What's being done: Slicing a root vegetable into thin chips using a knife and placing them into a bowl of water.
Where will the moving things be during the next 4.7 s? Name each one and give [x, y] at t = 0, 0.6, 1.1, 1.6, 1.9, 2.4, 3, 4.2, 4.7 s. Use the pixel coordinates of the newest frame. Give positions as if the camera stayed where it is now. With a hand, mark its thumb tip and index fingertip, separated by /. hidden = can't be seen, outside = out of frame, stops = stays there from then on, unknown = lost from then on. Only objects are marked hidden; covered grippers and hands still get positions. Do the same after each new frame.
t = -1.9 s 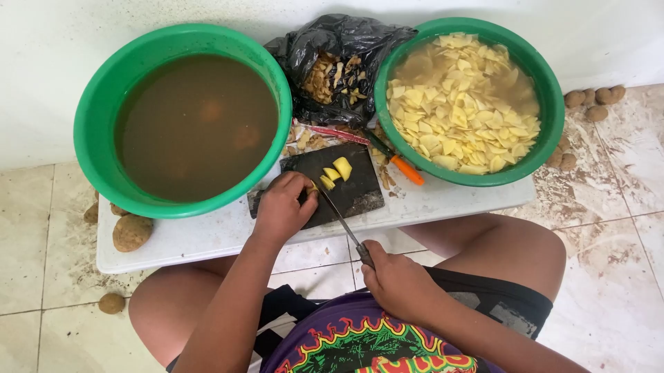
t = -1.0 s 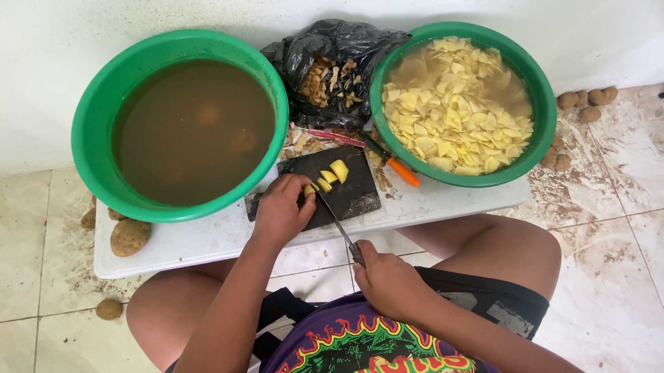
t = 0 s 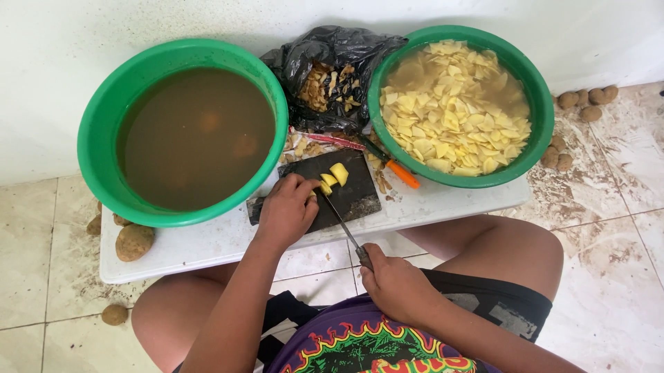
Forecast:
left hand: [312, 198]/[317, 183] [309, 200]/[306, 193] [309, 200]/[307, 194] [307, 198]/[306, 198] [309, 198]/[306, 199] [311, 198]/[315, 186] [308, 200]/[307, 193] [307, 201]/[306, 197] [308, 201]/[309, 187]

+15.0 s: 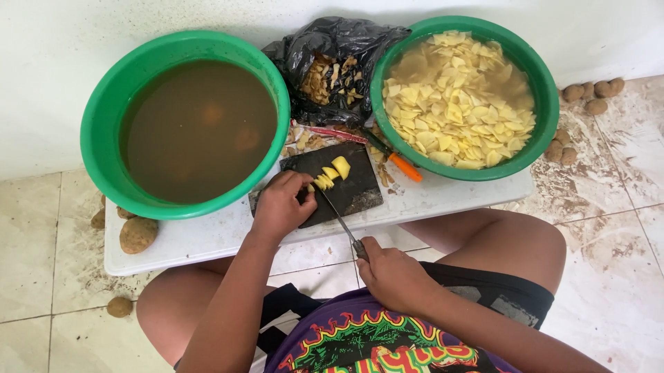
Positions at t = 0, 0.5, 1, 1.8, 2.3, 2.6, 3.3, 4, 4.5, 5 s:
left hand: [308, 192]/[310, 180] [306, 195]/[307, 190] [305, 195]/[307, 190] [305, 193]/[307, 190] [309, 194]/[313, 180] [309, 194]/[310, 180] [309, 196]/[311, 186] [304, 197]/[306, 195] stops

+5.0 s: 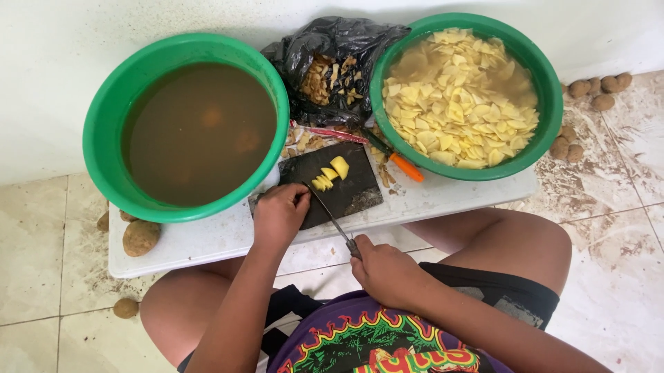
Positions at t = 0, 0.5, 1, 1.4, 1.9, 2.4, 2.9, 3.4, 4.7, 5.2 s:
kitchen knife with dark handle: [335, 223] [350, 231] [368, 228] [373, 219] [364, 216] [366, 218] [373, 217] [375, 217] [352, 213] [345, 211]
left hand: [303, 196]/[306, 194] [302, 201]/[303, 200] [305, 196]/[307, 195] [309, 193]/[315, 177] [309, 195]/[319, 168] [313, 201]/[324, 181] [318, 201]/[323, 184] [315, 202]/[318, 186] [311, 207]/[308, 179] [315, 201]/[312, 180]
right hand: [352, 260]/[361, 253] [376, 270]/[384, 266] [396, 267]/[401, 268] [403, 257]/[410, 257] [388, 250]/[394, 247] [392, 246]/[388, 237] [399, 246]/[400, 233] [401, 244]/[399, 232] [370, 248]/[371, 225] [363, 250]/[363, 223]

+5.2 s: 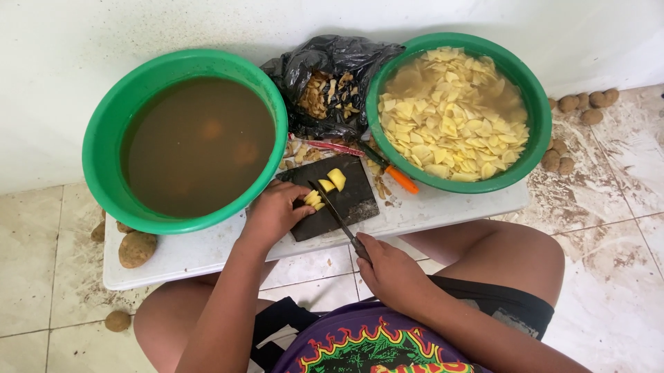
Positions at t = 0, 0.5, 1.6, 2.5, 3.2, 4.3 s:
kitchen knife with dark handle: [341, 223] [342, 223] [346, 222] [343, 231] [493, 120] [493, 121]
peeled potato piece in thin slices: [313, 200] [313, 201] [314, 202] [315, 200] hidden [427, 100]
left hand: [311, 212]/[309, 192] [310, 214]/[309, 193] [313, 209]/[310, 199] [312, 207]/[312, 192] [425, 112]/[431, 85] [431, 108]/[432, 102]
right hand: [359, 262]/[359, 234] [360, 261]/[360, 234] [366, 259]/[366, 234] [363, 268]/[359, 247] [493, 165]/[511, 145] [494, 165]/[512, 152]

